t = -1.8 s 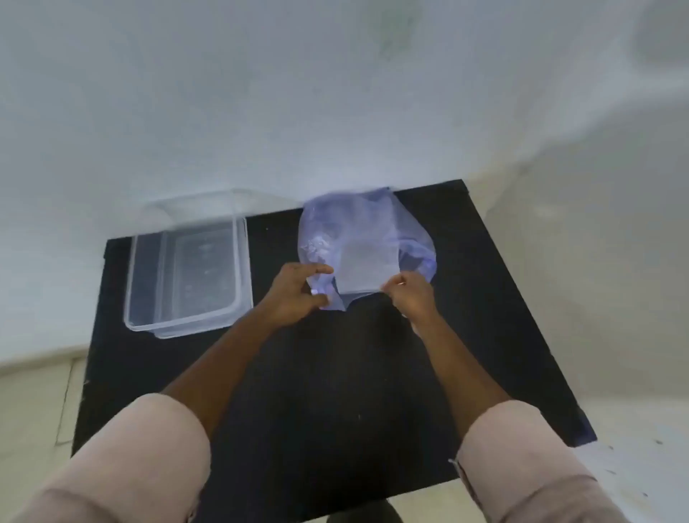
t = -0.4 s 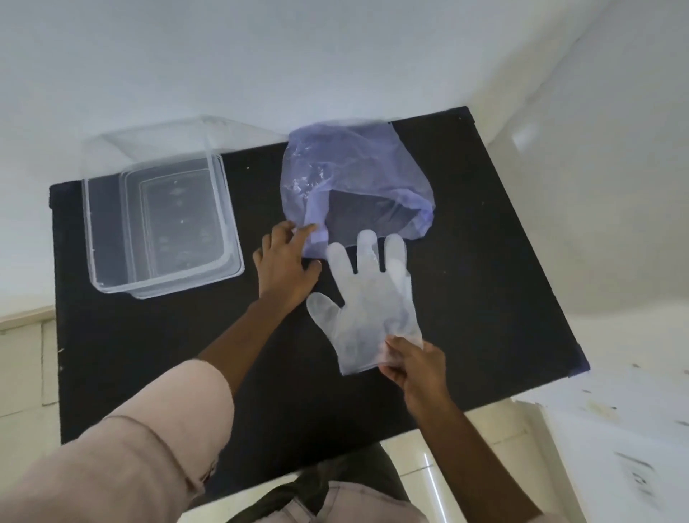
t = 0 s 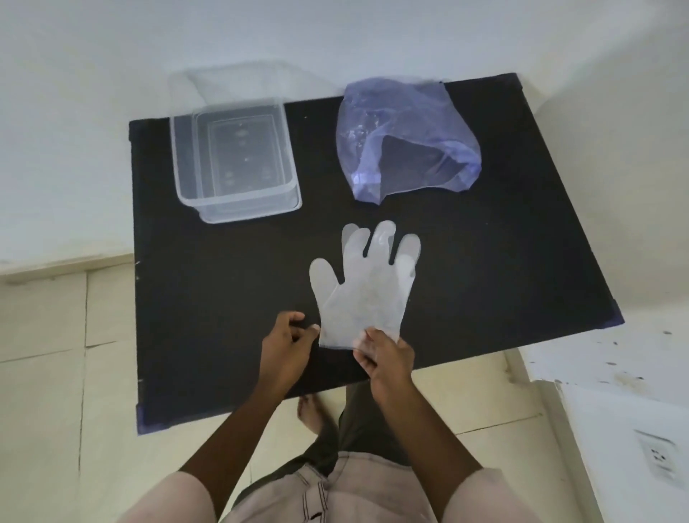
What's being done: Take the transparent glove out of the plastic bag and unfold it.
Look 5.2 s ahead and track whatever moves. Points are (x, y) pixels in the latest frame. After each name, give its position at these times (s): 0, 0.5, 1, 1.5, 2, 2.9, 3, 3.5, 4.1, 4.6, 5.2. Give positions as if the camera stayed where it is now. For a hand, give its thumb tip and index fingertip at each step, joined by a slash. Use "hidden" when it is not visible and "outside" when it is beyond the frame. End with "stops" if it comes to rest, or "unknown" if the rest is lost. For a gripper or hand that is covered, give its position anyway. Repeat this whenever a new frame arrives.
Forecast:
transparent plastic glove: (366, 289) (350, 301) (351, 295) (352, 296) (352, 296) (351, 299) (351, 299) (344, 298) (343, 300) (344, 299) (400, 263)
transparent plastic glove: (366, 289) (349, 302) (349, 298) (350, 299) (351, 299) (348, 303) (347, 304) (332, 314) (332, 313) (333, 313) (335, 305)
left hand: (314, 326)/(304, 318) (303, 343)/(299, 336) (281, 336)/(294, 335) (296, 332)/(291, 325) (306, 338)/(294, 326) (306, 341)/(309, 323) (300, 340)/(303, 323) (277, 333)/(278, 321) (308, 343)/(325, 328) (339, 375)/(320, 334) (331, 363)/(324, 326)
right hand: (364, 327)/(373, 327) (340, 357)/(355, 360) (324, 340)/(328, 318) (318, 339)/(328, 315) (319, 339)/(329, 317) (321, 334)/(325, 338) (325, 331)/(328, 336) (336, 324)/(335, 331) (325, 323)/(331, 324) (351, 307)/(352, 310) (446, 218)/(439, 222)

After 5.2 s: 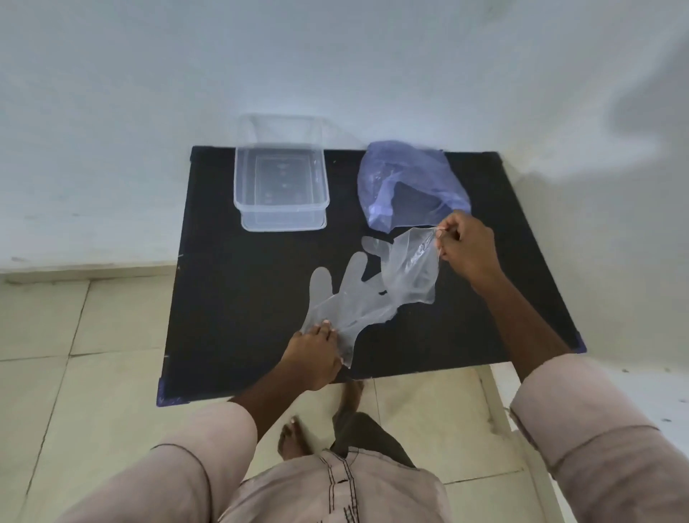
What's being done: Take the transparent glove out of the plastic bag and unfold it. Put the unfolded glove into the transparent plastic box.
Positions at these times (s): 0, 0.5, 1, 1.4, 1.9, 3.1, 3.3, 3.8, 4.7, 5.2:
transparent plastic glove: (409, 266) (462, 244) (501, 211) (486, 207) (474, 209) (404, 180) (405, 183) (392, 197) (367, 183) (356, 148)
left hand: (342, 355)/(336, 326) (409, 251)/(397, 225) (482, 166)/(483, 161) (464, 164)/(461, 160) (375, 208)/(388, 175) (345, 162)/(331, 69) (347, 144)/(354, 100) (349, 112)/(357, 122) (318, 119)/(323, 129) (312, 85)/(317, 95)
right hand: (446, 233)/(441, 236) (467, 193)/(468, 196) (576, 138)/(564, 121) (531, 171)/(523, 174) (504, 146)/(502, 154) (410, 131)/(409, 142) (415, 130)/(412, 143) (452, 145)/(445, 153) (410, 120)/(394, 132) (389, 83)/(380, 92)

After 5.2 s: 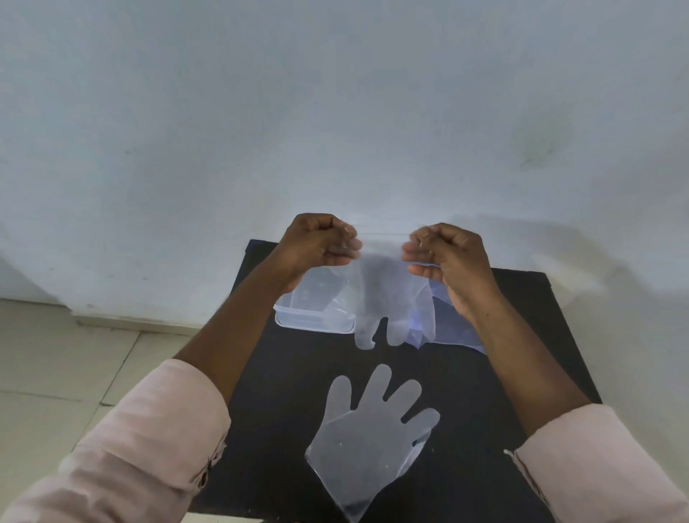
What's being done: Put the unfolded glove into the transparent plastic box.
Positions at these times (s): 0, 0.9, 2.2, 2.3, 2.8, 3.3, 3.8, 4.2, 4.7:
transparent plastic glove: (384, 286) (325, 170) (323, 284) (322, 285) (320, 279) stops
left hand: (350, 228)/(353, 236) (296, 138)/(300, 141) (302, 298)/(304, 297) (301, 302)/(304, 300) (311, 299)/(310, 301) stops
right hand: (422, 233)/(412, 239) (358, 144)/(350, 150) (337, 306)/(330, 302) (340, 309)/(332, 305) (322, 289)/(316, 286) (322, 271)/(319, 250) (317, 264)/(316, 261) (323, 259)/(322, 254) (298, 265)/(293, 265)

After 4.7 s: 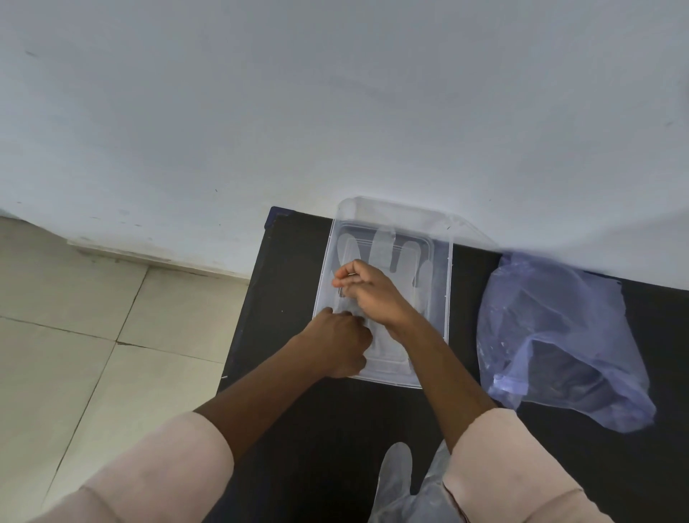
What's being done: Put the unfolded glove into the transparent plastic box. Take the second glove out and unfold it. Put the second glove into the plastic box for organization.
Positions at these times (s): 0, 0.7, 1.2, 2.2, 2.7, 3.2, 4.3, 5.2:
transparent plastic glove: (375, 302) (384, 316) stops
transparent plastic glove: (424, 504) (424, 504) (424, 504) (429, 514) (437, 513) outside (471, 468) (417, 195)
left hand: (364, 348)/(358, 339) (420, 354)/(427, 346) outside outside outside outside outside/(520, 522) (409, 93)/(426, 102)
right hand: (348, 283)/(339, 278) (462, 354)/(453, 349) outside outside outside outside outside (538, 142)/(529, 134)

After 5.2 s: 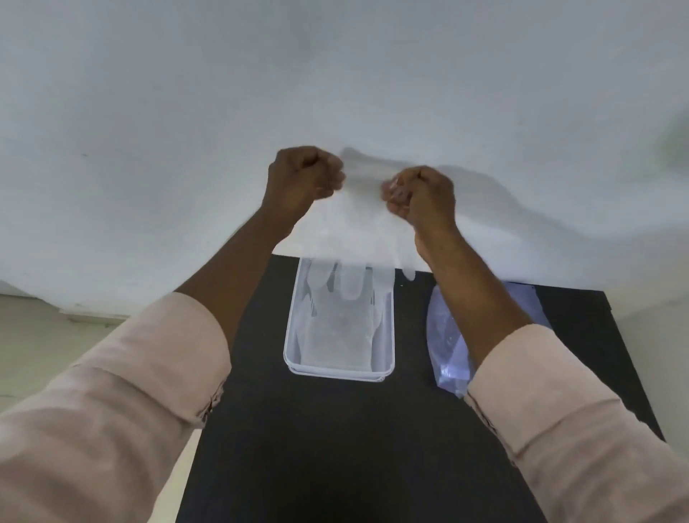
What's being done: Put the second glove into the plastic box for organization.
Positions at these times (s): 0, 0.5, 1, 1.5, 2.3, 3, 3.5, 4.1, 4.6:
transparent plastic glove: (358, 229) (353, 262) (344, 296) (341, 309) (340, 313) stops
left hand: (328, 163)/(338, 167) (324, 284)/(326, 290) (327, 315)/(324, 319) (330, 337)/(323, 334) (334, 351)/(331, 330) stops
right hand: (409, 184)/(399, 179) (371, 279)/(366, 289) (355, 309)/(356, 309) (358, 335)/(355, 329) (343, 305)/(343, 291) (343, 312)/(341, 306) (347, 304)/(342, 303) (354, 294)/(350, 278) (353, 288)/(351, 265)

